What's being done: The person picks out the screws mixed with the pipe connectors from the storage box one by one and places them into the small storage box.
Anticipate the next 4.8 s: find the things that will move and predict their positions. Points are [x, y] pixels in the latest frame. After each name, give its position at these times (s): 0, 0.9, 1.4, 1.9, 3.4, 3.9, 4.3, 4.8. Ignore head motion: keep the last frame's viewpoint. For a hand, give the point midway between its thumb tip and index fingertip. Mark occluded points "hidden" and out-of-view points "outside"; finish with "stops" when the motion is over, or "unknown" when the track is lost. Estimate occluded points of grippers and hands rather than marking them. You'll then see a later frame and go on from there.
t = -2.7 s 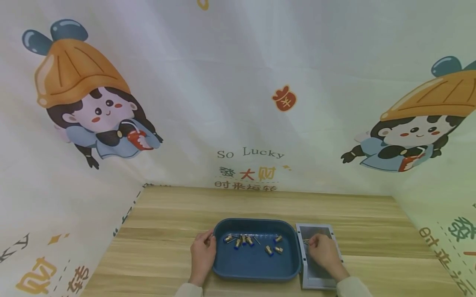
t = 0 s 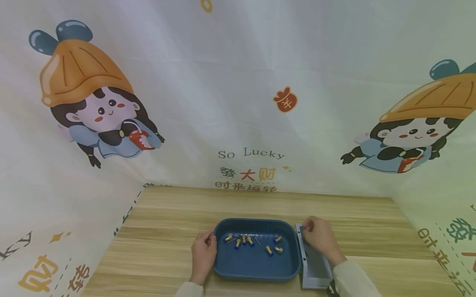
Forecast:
right hand: [295, 224] [277, 227] [269, 230] [260, 231] [252, 235] [253, 237] [255, 237] [258, 233]

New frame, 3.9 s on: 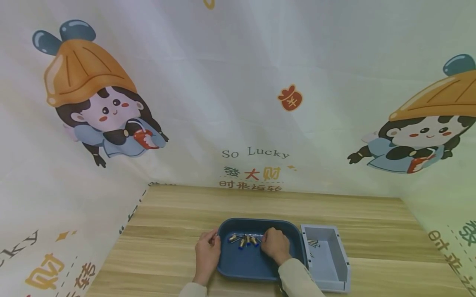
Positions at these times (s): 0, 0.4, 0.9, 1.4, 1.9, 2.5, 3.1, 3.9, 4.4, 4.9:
thin silver screw: [262, 241] [262, 240] [268, 236] [272, 227] [282, 224] [306, 231] [311, 242] stops
right hand: [257, 238] [259, 237] [263, 234] [269, 225] [279, 222] [300, 226] [306, 236] [306, 244] stops

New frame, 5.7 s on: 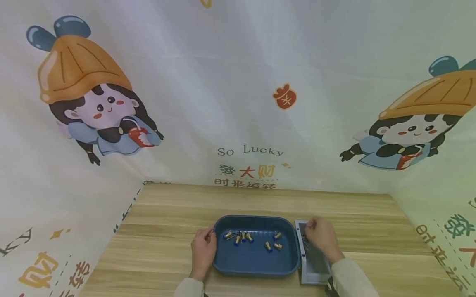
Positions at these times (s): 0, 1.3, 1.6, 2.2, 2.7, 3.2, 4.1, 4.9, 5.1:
right hand: [298, 223] [266, 219] [260, 221] [253, 224] [249, 226] [244, 227] [245, 232] [248, 230] [250, 228]

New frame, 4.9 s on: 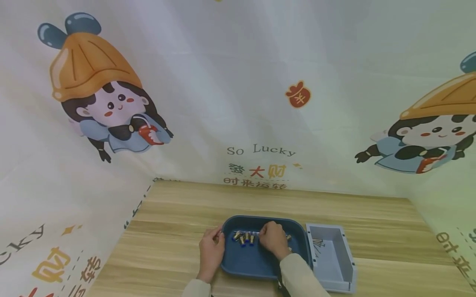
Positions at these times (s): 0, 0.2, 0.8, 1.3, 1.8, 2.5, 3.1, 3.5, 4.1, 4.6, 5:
thin silver screw: [257, 233] [258, 231] [268, 225] [282, 225] [302, 230] [317, 241] [319, 247] [319, 249] [318, 251] hidden hidden
right hand: [257, 231] [258, 229] [266, 224] [279, 224] [297, 228] [311, 237] [310, 245] [310, 247] [309, 250] [311, 243] [308, 231]

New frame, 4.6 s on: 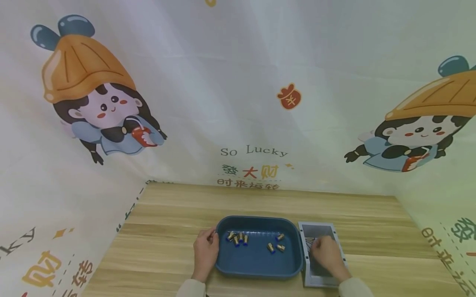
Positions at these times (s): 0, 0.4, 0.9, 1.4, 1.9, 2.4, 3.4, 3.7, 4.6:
right hand: [304, 242] [301, 229] [288, 222] [269, 221] [252, 222] [240, 225] [235, 231] [234, 232] [238, 232]

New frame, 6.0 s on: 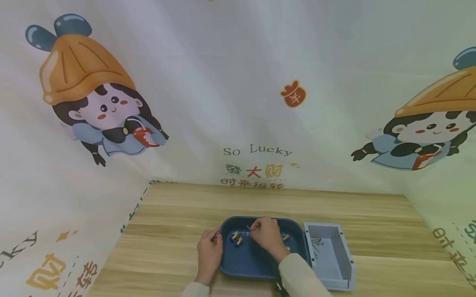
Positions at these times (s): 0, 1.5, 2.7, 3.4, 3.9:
thin silver screw: [248, 229] [309, 239] [315, 246] [316, 247] hidden
right hand: [246, 225] [298, 234] [307, 244] [308, 243] [308, 232]

